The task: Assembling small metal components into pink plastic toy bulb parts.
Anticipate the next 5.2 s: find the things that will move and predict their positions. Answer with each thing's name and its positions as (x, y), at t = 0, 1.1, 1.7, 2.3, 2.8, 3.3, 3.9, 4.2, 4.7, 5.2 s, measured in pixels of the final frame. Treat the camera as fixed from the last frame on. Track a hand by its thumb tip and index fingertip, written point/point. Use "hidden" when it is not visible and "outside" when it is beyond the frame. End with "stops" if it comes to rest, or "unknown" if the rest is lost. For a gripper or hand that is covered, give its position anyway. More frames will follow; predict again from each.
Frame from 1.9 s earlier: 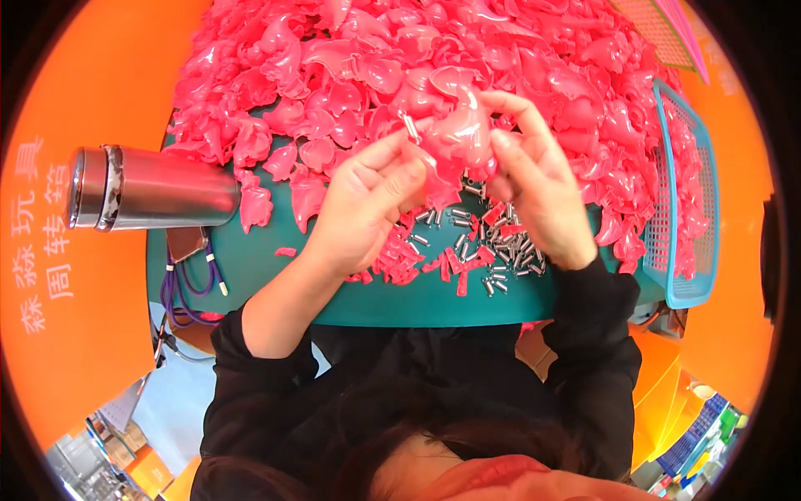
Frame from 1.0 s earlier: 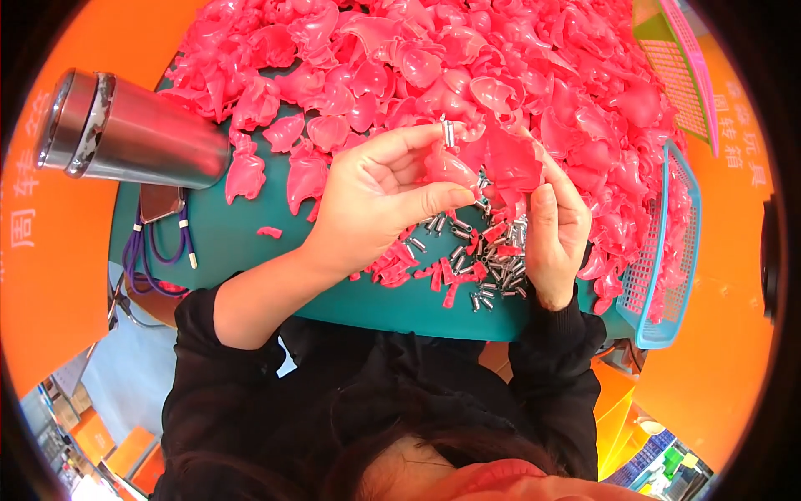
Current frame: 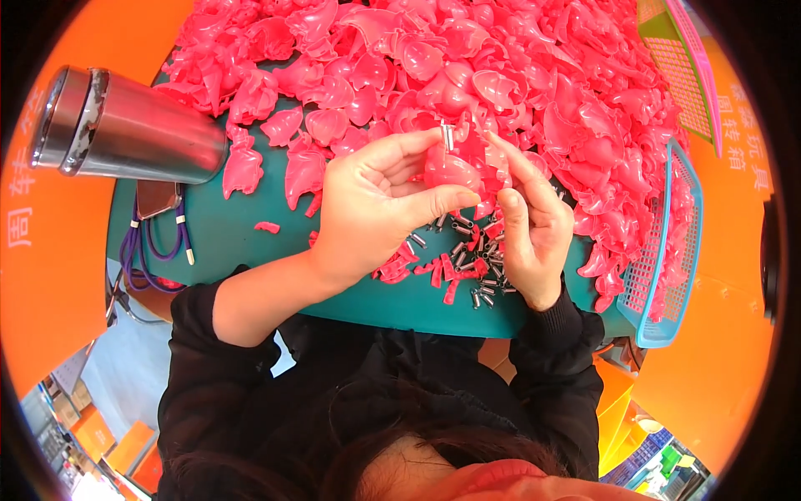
pink toy body with metal pin: (451, 170) (473, 189) (490, 199) (676, 188) hidden hidden hidden hidden hidden hidden
pink mating shell half: (491, 169) (502, 198) (521, 206) hidden hidden hidden hidden hidden hidden hidden
pink toy body shell: (242, 169) (242, 169) (242, 169) (258, 147) (272, 130) (483, 173) (440, 128) (452, 188) (451, 227) (451, 228)
small metal pin: hidden hidden hidden hidden hidden hidden hidden (508, 188) (471, 193) (469, 195)
left hand: (460, 195)/(444, 134) (471, 221)/(484, 147) (463, 230)/(464, 181) (354, 88)/(335, 83) (253, 169)/(247, 160) (487, 176)/(494, 121) (419, 119)/(442, 96) (451, 166)/(472, 155) (456, 202)/(478, 187) (455, 202)/(470, 203)
right hand: (502, 187)/(500, 139) (478, 228)/(504, 147) (504, 226)/(518, 155) (659, 166)/(685, 154) (608, 158)/(620, 128) (491, 202)/(495, 188) (469, 254)/(469, 247) (508, 206)/(511, 194) (493, 208)/(489, 195) (491, 208)/(489, 199)

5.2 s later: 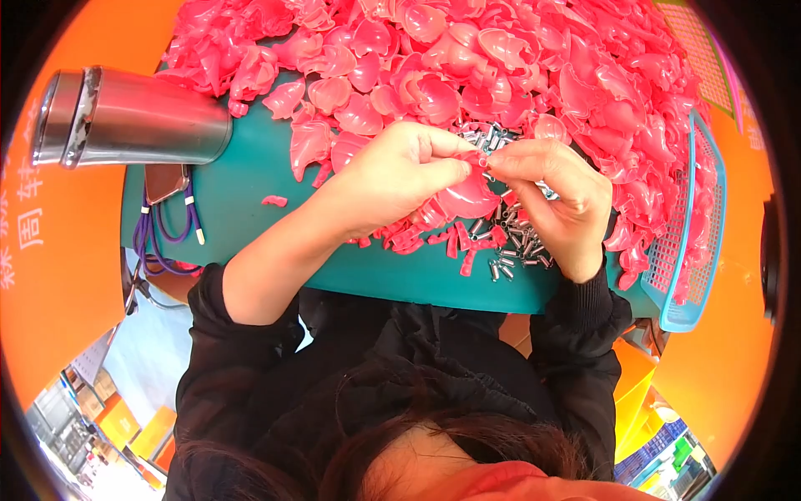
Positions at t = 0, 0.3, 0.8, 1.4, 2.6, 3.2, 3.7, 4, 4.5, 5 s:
pink toy body shell: (466, 194) (465, 199) (462, 208) (439, 92) (499, 164) (502, 154) (498, 148) (501, 147) (471, 84) (444, 63)
small metal pin: (483, 159) (479, 162) (485, 173) (428, 39) (513, 114) (508, 103) (500, 102) (498, 108) (422, 52) (402, 41)
small rounded pink cover: (551, 129) (551, 129) (551, 129) (551, 134) (541, 156) (518, 146) (513, 143) (521, 152) hidden hidden
small pink plastic clip: (438, 238) (438, 238) (438, 238) (438, 238) (438, 238) (438, 238) (438, 238) (438, 238) (438, 238) (468, 191)
left hand: (468, 166)/(485, 168) (472, 174)/(484, 176) (467, 181)/(480, 183) (411, 70)/(445, 50) (492, 199)/(509, 114) (495, 186)/(497, 97) (489, 187)/(493, 100) (489, 184)/(495, 98) (437, 79)/(466, 83) (403, 57)/(425, 57)
right hand: (508, 173)/(504, 162) (504, 177)/(496, 164) (495, 174)/(494, 160) (558, 137)/(565, 114) (542, 162)/(536, 153) (540, 156)/(509, 159) (537, 149)/(505, 162) (520, 163)/(505, 163) (514, 157)/(520, 129) (437, 229)/(438, 217)

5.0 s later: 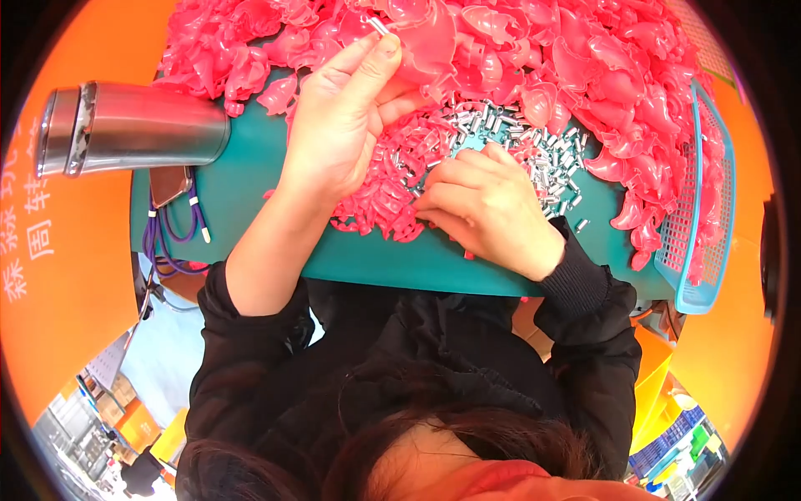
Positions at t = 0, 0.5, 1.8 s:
pink toy body shell: (423, 44) (475, 146) (449, 97)
small metal pin: (379, 28) (461, 96) (417, 61)
small pink plastic clip: (462, 169) (489, 109) hidden
left hand: (381, 43)/(405, 41) (455, 100)/(478, 132) (415, 71)/(443, 70)
right hand: (436, 213)/(435, 201) (513, 131)/(505, 112) (598, 100)/(601, 85)

